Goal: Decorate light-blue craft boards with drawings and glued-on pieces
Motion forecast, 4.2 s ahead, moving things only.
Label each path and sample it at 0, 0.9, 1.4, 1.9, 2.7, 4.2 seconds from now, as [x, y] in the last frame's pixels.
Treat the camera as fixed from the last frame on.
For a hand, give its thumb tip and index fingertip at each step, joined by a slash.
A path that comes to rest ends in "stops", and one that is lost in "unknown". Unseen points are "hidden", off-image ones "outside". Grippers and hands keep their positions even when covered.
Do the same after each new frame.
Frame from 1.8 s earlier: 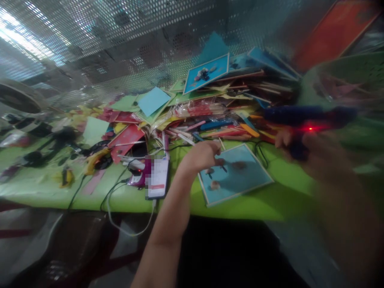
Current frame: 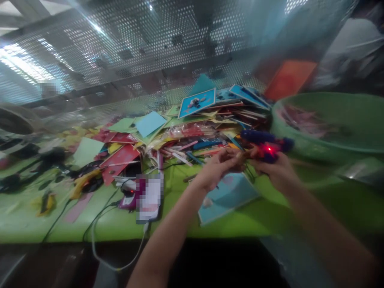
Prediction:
dark blue hot glue gun: [267, 144] [284, 135] [265, 142] [265, 145] [254, 150] [256, 150]
large tan seashell: [243, 157] [257, 154] [246, 161] [227, 148] [219, 145] [219, 145]
left hand: [243, 158]/[237, 153] [267, 219]/[274, 217] [255, 170]/[250, 158] [230, 148]/[229, 142] [223, 148]/[222, 139] [224, 146]/[222, 139]
right hand: [248, 164]/[253, 157] [257, 156]/[264, 149] [246, 163]/[252, 155] [259, 153]/[253, 160] [247, 161]/[249, 167] [247, 161]/[251, 168]

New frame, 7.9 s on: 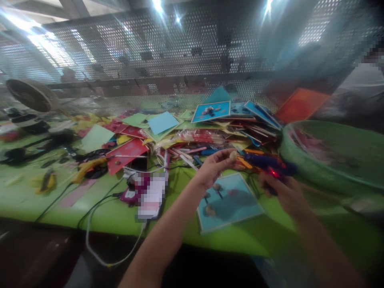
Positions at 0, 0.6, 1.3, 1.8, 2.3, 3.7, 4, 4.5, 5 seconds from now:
dark blue hot glue gun: [272, 166] [272, 166] [273, 165] [271, 168] [275, 166] [301, 161] stops
large tan seashell: [234, 155] [234, 156] [233, 155] [233, 156] [233, 157] [237, 189] [237, 190] hidden hidden
left hand: [237, 159]/[236, 151] [236, 159]/[236, 151] [235, 158]/[235, 150] [236, 158]/[235, 151] [236, 160]/[238, 153] [240, 195]/[247, 194] [238, 195]/[243, 196] [236, 196]/[241, 197] [236, 196]/[243, 194]
right hand: [264, 175]/[261, 182] [263, 177]/[263, 185] [266, 175]/[263, 182] [263, 177]/[261, 185] [266, 176]/[263, 183] [301, 170]/[283, 177] stops

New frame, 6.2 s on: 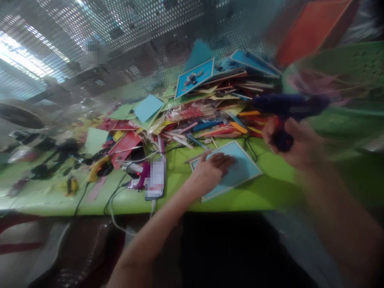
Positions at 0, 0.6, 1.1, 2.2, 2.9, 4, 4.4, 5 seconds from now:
dark blue hot glue gun: [290, 110] [285, 113] [269, 123] [237, 147] [239, 149] stops
small pale seashell: hidden [197, 172] [196, 159] [191, 158] stops
left hand: [227, 170]/[235, 158] [200, 171]/[203, 167] [200, 159]/[201, 155] [199, 154]/[204, 149] stops
right hand: [287, 119]/[271, 132] [283, 125]/[270, 132] [264, 136]/[258, 136] [236, 162]/[235, 164] [233, 163]/[239, 165] [234, 163]/[240, 164] stops

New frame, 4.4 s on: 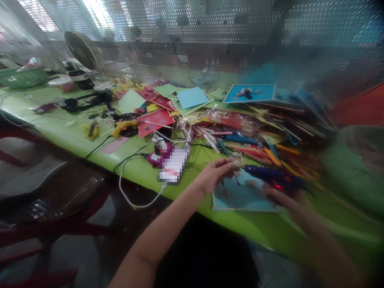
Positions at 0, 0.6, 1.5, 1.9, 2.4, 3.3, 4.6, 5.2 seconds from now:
dark blue hot glue gun: [277, 178] [277, 180] [278, 179] [280, 177] [293, 174] [293, 176] [294, 176] [297, 175]
small pale seashell: [237, 164] [237, 164] [237, 163] [237, 164] [231, 165] [221, 176] [220, 176] [223, 178]
left hand: [235, 164]/[238, 161] [235, 163]/[236, 160] [236, 163]/[237, 161] [235, 164]/[237, 161] [233, 166]/[233, 161] [222, 177]/[223, 176] [222, 177]/[221, 179] [224, 196]/[229, 194]
right hand: [266, 189]/[268, 193] [266, 191]/[267, 190] [267, 189]/[267, 189] [267, 188]/[267, 189] [279, 183]/[277, 186] [279, 185]/[277, 187] [282, 185]/[279, 189] [286, 184]/[280, 184]

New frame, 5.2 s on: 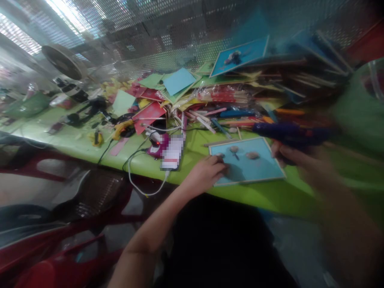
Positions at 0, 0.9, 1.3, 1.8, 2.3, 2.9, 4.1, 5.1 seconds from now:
dark blue hot glue gun: [293, 136] [298, 133] [289, 136] [284, 138] [283, 138] [280, 139] [279, 142] [281, 139]
round cream seashell: [224, 169] [232, 135] [235, 130] stops
left hand: [224, 173]/[229, 170] [235, 140]/[236, 134] [233, 131]/[236, 129] [233, 135]/[237, 130] stops
right hand: [279, 147]/[277, 150] [290, 146]/[281, 142] [285, 149]/[276, 148] [279, 151]/[273, 157] [274, 151]/[271, 156] [272, 153]/[270, 158] [272, 156]/[271, 160] [274, 153]/[271, 158]

